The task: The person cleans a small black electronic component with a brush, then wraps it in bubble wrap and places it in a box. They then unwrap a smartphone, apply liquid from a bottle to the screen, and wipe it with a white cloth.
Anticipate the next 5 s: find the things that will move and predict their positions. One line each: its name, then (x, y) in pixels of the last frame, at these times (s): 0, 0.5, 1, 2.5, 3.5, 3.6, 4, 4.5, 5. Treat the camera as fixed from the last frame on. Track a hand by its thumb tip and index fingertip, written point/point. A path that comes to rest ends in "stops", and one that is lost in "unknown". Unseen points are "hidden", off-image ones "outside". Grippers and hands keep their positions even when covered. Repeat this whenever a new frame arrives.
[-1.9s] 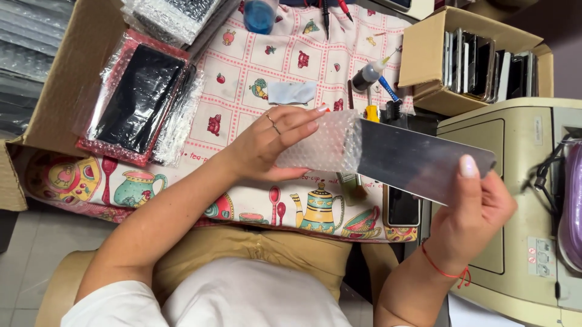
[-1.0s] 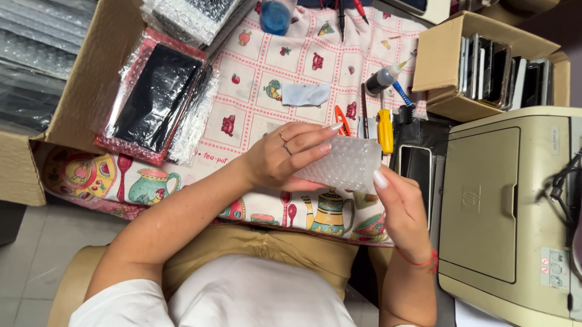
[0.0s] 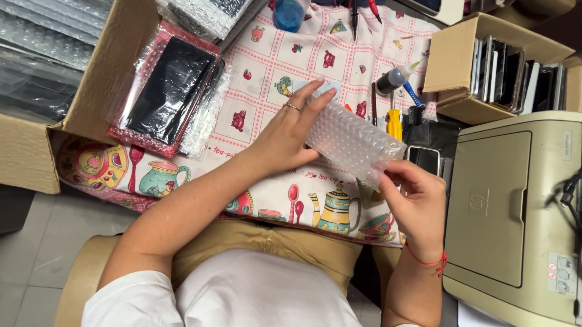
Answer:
dark reflective phone screen panel: (347, 142) (362, 124) (174, 83) (170, 95) stops
bubble wrap sleeve: (349, 142) (364, 122) (175, 83) (170, 97) stops
white smartphone with black screen: hidden hidden hidden hidden (86, 61) (80, 55) (82, 52) (97, 51) (83, 17)
clear plastic bag: hidden hidden hidden hidden hidden hidden (85, 58) (99, 57) (85, 17)
left hand: (316, 146)/(336, 92) (320, 128)/(313, 123) (128, 108)/(150, 85) (48, 79)/(74, 30) (97, 93)/(99, 40) (80, 84)/(94, 36) (45, 65)/(89, 35) (66, 70)/(86, 22) (50, 1)/(54, 8)
right hand: (375, 174)/(377, 169) (461, 157)/(460, 144) (401, 155)/(397, 142) (283, 179)/(279, 179) (284, 178)/(280, 174) (285, 177)/(282, 174) (289, 168)/(287, 169) stops

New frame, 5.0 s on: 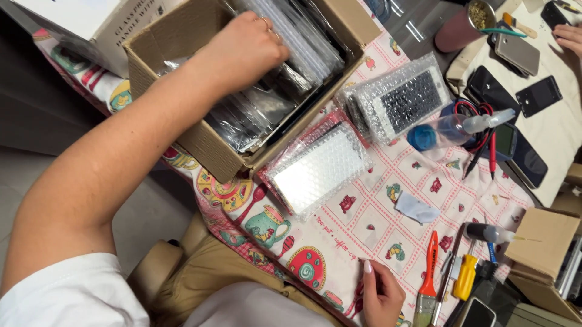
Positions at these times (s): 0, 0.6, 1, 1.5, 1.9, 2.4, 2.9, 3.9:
white smartphone with black screen: (284, 77) (272, 83) (405, 210) (381, 252) (393, 255) (417, 285) (441, 308) (398, 277)
clear plastic bag: (286, 78) (277, 86) (412, 217) (379, 257) (384, 252) (403, 275) (414, 288) outside
left hand: (271, 58)/(269, 63) (266, 66)/(274, 60) (362, 180)/(378, 194) (384, 290)/(383, 285) (361, 212)/(376, 205) (353, 229)/(358, 237) (340, 223)/(361, 233) (377, 261)/(384, 233)
right hand: (369, 266)/(363, 265) (367, 271)/(361, 268) (368, 272)/(361, 268) (398, 272)/(397, 262) (412, 285)/(413, 271) (461, 308)/(455, 321) outside outside

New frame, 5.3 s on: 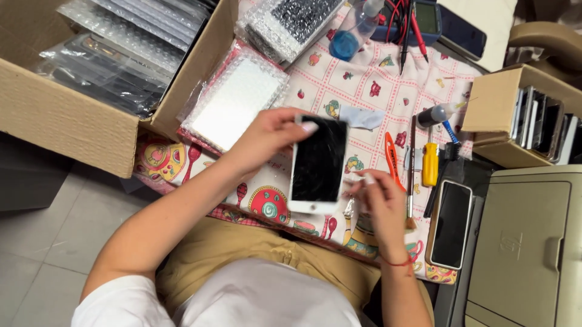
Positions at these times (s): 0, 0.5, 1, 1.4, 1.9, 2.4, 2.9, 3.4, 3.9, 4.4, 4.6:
white smartphone with black screen: (318, 163) (324, 183) (332, 184) (321, 183) (325, 174) (328, 174) (328, 171) stops
clear plastic bag: (353, 195) (340, 195) (355, 193) (352, 188) (340, 154) (339, 149) stops
spray bottle of blue liquid: (356, 28) (356, 28) (356, 28) (356, 28) (356, 28) (356, 28) (356, 28) (356, 28) (356, 28) (355, 25) (377, 31)
left hand: (311, 128)/(317, 120) (365, 176)/(368, 167) (364, 175)/(364, 164) (351, 165)/(344, 161) (332, 141)/(328, 139) (300, 218)/(304, 201) (296, 227)/(310, 205) (288, 218)/(313, 207) (273, 217)/(312, 207) (286, 215)/(312, 206) (286, 215)/(313, 206)
right hand: (367, 179)/(358, 173) outside outside (429, 283)/(430, 294) unknown

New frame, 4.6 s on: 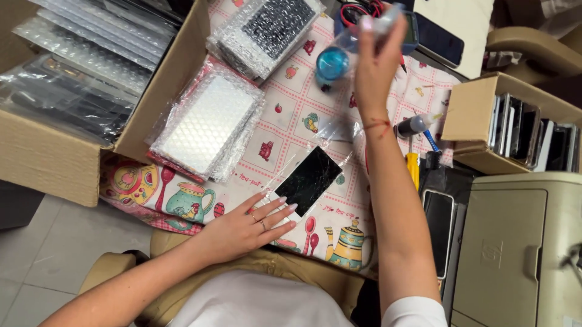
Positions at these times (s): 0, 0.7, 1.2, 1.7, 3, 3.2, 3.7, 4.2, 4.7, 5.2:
white smartphone with black screen: (306, 182) (301, 193) (297, 189) (296, 184) (302, 180) (306, 185) (310, 191) (329, 203) stops
spray bottle of blue liquid: (351, 45) (358, 233) (354, 244) (355, 194) (328, 52) stops
pale blue-white cloth: (338, 130) (338, 130) (338, 130) (338, 130) (341, 130) (343, 129) (357, 134) (313, 211) stops
left hand: (267, 232)/(294, 223) (275, 233)/(295, 227) (278, 233)/(295, 225) (279, 232)/(294, 223) (281, 231)/(296, 224) (277, 232)/(296, 225) (276, 247)/(296, 224) (310, 237)/(309, 182) (303, 213)/(305, 200) (293, 208)/(311, 202)
right hand: (367, 24)/(381, 6) (329, 206)/(327, 209) (323, 215)/(323, 227) (338, 164)/(338, 161) (362, 135)/(361, 129) (362, 133)/(363, 129) (373, 139)/(388, 133) (323, 218)/(330, 190) (333, 206)/(344, 190) (316, 230)/(311, 230)

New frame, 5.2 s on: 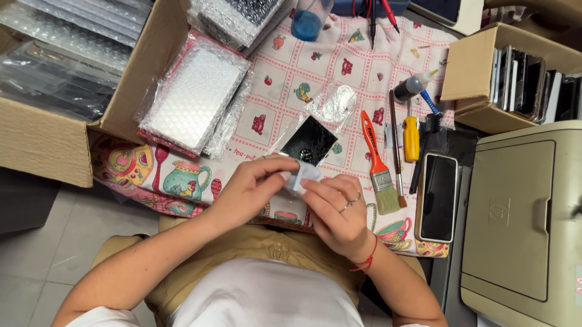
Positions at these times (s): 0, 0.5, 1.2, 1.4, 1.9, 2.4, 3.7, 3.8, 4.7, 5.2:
white smartphone with black screen: (306, 145) (306, 145) (306, 145) (306, 145) (306, 145) (306, 145) (306, 145) (306, 145) (299, 151) (292, 144)
pale blue-white cloth: (305, 177) (317, 194) (315, 173) (313, 177) (315, 167) (313, 177) (263, 109) (263, 108) (261, 115) (261, 115)
small folded white wipe: (394, 134) (394, 134) (394, 134) (394, 134) (394, 134) (394, 134) (391, 137) (394, 135) (357, 139) (300, 158)
thin brown-handled brush: (396, 147) (396, 147) (396, 147) (396, 147) (396, 147) (396, 147) (396, 118) (396, 119) (397, 145) (397, 145)
left hand: (283, 175)/(302, 168) (314, 212)/(315, 186) (297, 180)/(311, 175) (296, 180)/(310, 173) (281, 160)/(292, 161) (278, 171)/(294, 169) (276, 163)/(277, 125) (278, 163)/(279, 123) (273, 212)/(291, 197) (272, 202)/(294, 193)
right hand: (307, 194)/(302, 193) (321, 179)/(332, 169) (306, 185)/(315, 176) (314, 182)/(314, 176) (351, 175)/(346, 166) (346, 178)/(335, 179) (390, 148)/(395, 143) (398, 143)/(401, 139) (349, 140)/(354, 139) (307, 175)/(296, 162)

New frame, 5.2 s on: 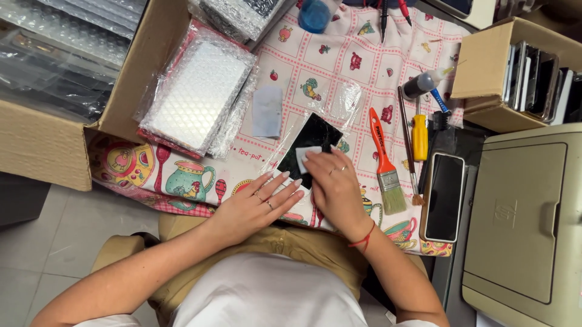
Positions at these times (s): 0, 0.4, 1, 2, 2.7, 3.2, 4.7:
white smartphone with black screen: (308, 153) (301, 145) (299, 146) (297, 150) (303, 145) (305, 145) (313, 144)
small folded white wipe: (308, 158) (325, 142) (320, 123) (317, 130) (282, 165) (288, 168) (299, 161)
left hand: (277, 202)/(301, 194) (280, 202)/(299, 193) (283, 202)/(299, 192) (284, 201)/(298, 192) (281, 204)/(289, 197) stops
right hand: (314, 174)/(303, 162) (328, 169)/(319, 148) (324, 150)/(313, 130) (329, 154)/(314, 137) (296, 182)/(284, 171) (299, 187)/(287, 176) (301, 184)/(293, 167)

